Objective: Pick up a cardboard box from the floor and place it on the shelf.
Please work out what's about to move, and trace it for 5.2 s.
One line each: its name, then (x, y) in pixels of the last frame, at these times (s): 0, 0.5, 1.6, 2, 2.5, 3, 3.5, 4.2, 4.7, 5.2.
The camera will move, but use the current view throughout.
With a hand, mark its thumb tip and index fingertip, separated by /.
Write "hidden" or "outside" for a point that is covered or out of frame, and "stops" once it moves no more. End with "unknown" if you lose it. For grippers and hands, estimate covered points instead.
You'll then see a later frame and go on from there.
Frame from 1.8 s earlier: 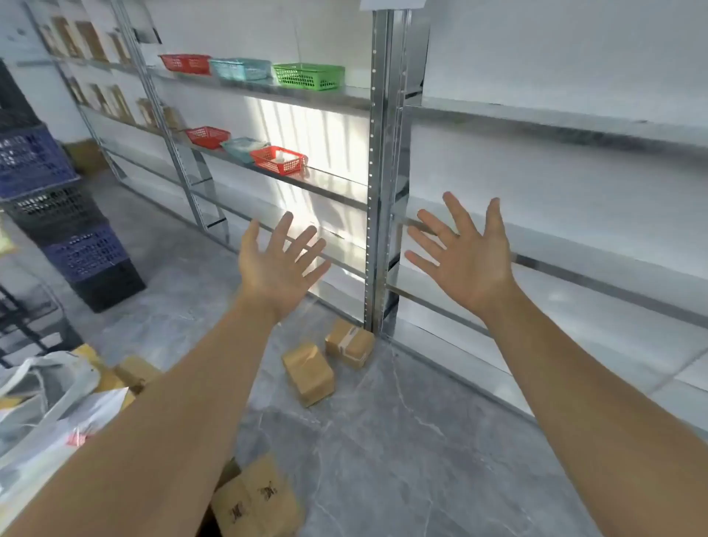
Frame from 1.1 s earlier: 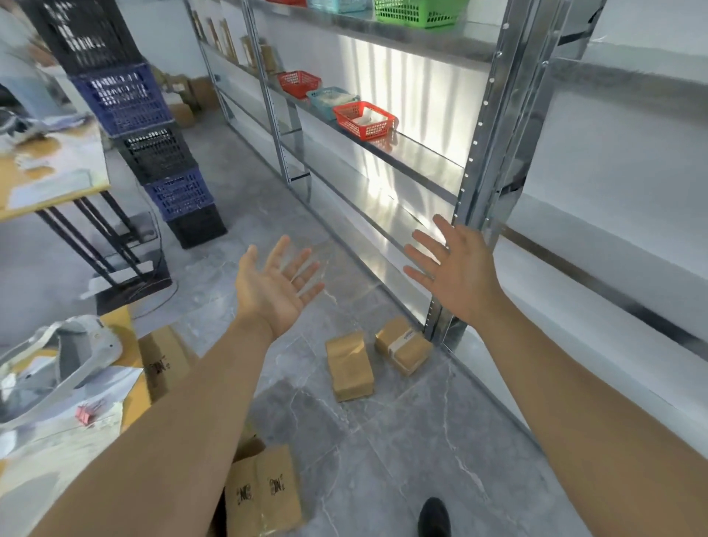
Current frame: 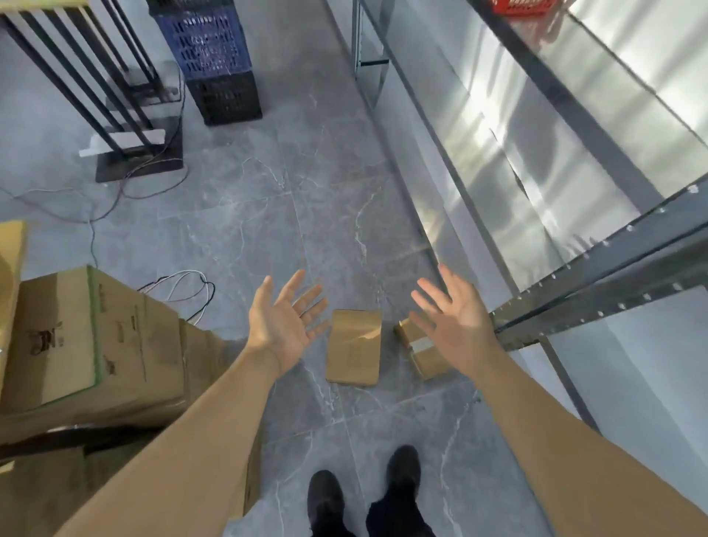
cardboard box marked 7786: (354, 348) (354, 348) (356, 325) (360, 267) (377, 166) (412, 153) (357, 196) (388, 169) (415, 169) outside
left hand: (273, 275)/(306, 270) (304, 330)/(312, 330) (321, 329)/(335, 330) (285, 287)/(302, 276) (296, 166)/(279, 155) (271, 156)/(291, 91) (284, 270)/(270, 196) (256, 178)/(225, 173) (223, 137)/(230, 69) unknown
right hand: (441, 269)/(439, 264) (393, 321)/(393, 320) (379, 329)/(382, 308) (407, 277)/(422, 239) (501, 185)/(540, 83) (496, 193)/(480, 123) (561, 139)/(503, 109) (643, 55)/(637, 17) (643, 62)/(679, 14) outside

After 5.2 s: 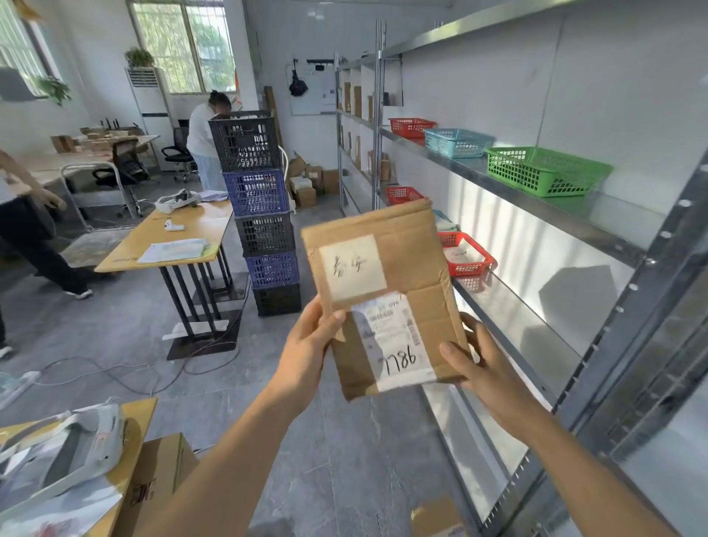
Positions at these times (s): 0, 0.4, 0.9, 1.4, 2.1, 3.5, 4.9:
cardboard box marked 7786: (386, 299) (409, 276) (490, 278) (693, 391) hidden hidden hidden
left hand: (346, 314)/(343, 290) (367, 305)/(362, 265) (444, 312)/(444, 273) (593, 439)/(605, 394) unknown
right hand: (439, 345)/(444, 321) (467, 334)/(466, 293) (558, 352)/(577, 322) outside unknown

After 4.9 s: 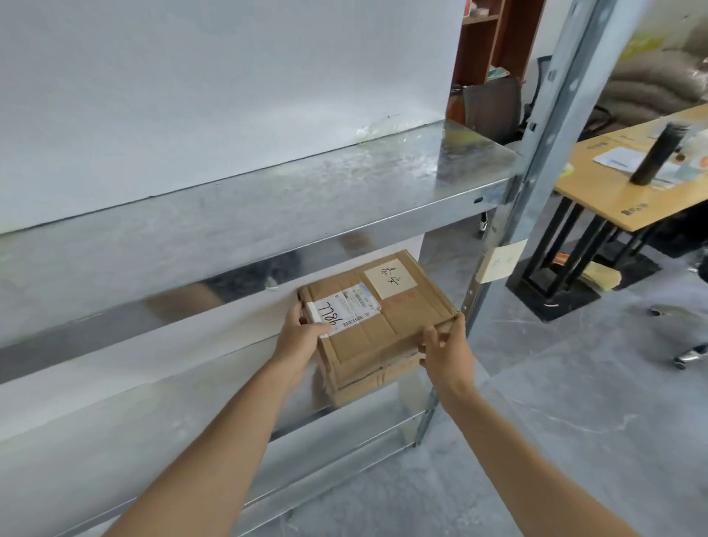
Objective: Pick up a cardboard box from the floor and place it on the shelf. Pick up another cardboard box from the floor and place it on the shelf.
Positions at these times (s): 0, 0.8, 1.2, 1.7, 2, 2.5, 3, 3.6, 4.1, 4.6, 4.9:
left hand: (331, 333)/(317, 309) (269, 333)/(268, 318) outside unknown
right hand: (427, 325)/(440, 311) (438, 324)/(425, 301) (139, 407)/(103, 405) unknown

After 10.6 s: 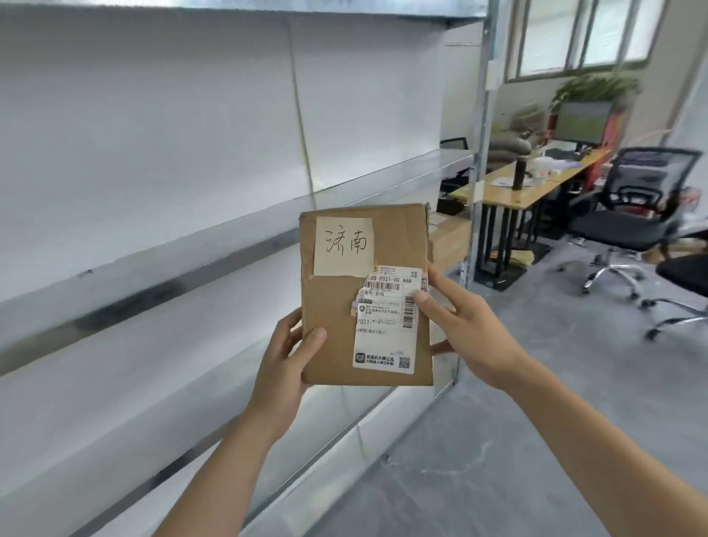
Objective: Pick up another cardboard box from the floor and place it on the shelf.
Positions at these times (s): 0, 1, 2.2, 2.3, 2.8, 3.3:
cardboard box with white tape strip: (366, 296) (546, 196) (467, 113) (455, 120) (438, 143) (446, 137)
left hand: (320, 332)/(313, 309) (506, 211)/(501, 198) (437, 93)/(433, 97) (423, 94)/(420, 101) (410, 120)/(398, 131) (414, 121)/(410, 133)
right hand: (418, 292)/(418, 255) (588, 171)/(614, 144) (498, 91)/(497, 99) (480, 97)/(479, 107) (461, 112)/(469, 123) (466, 116)/(462, 108)

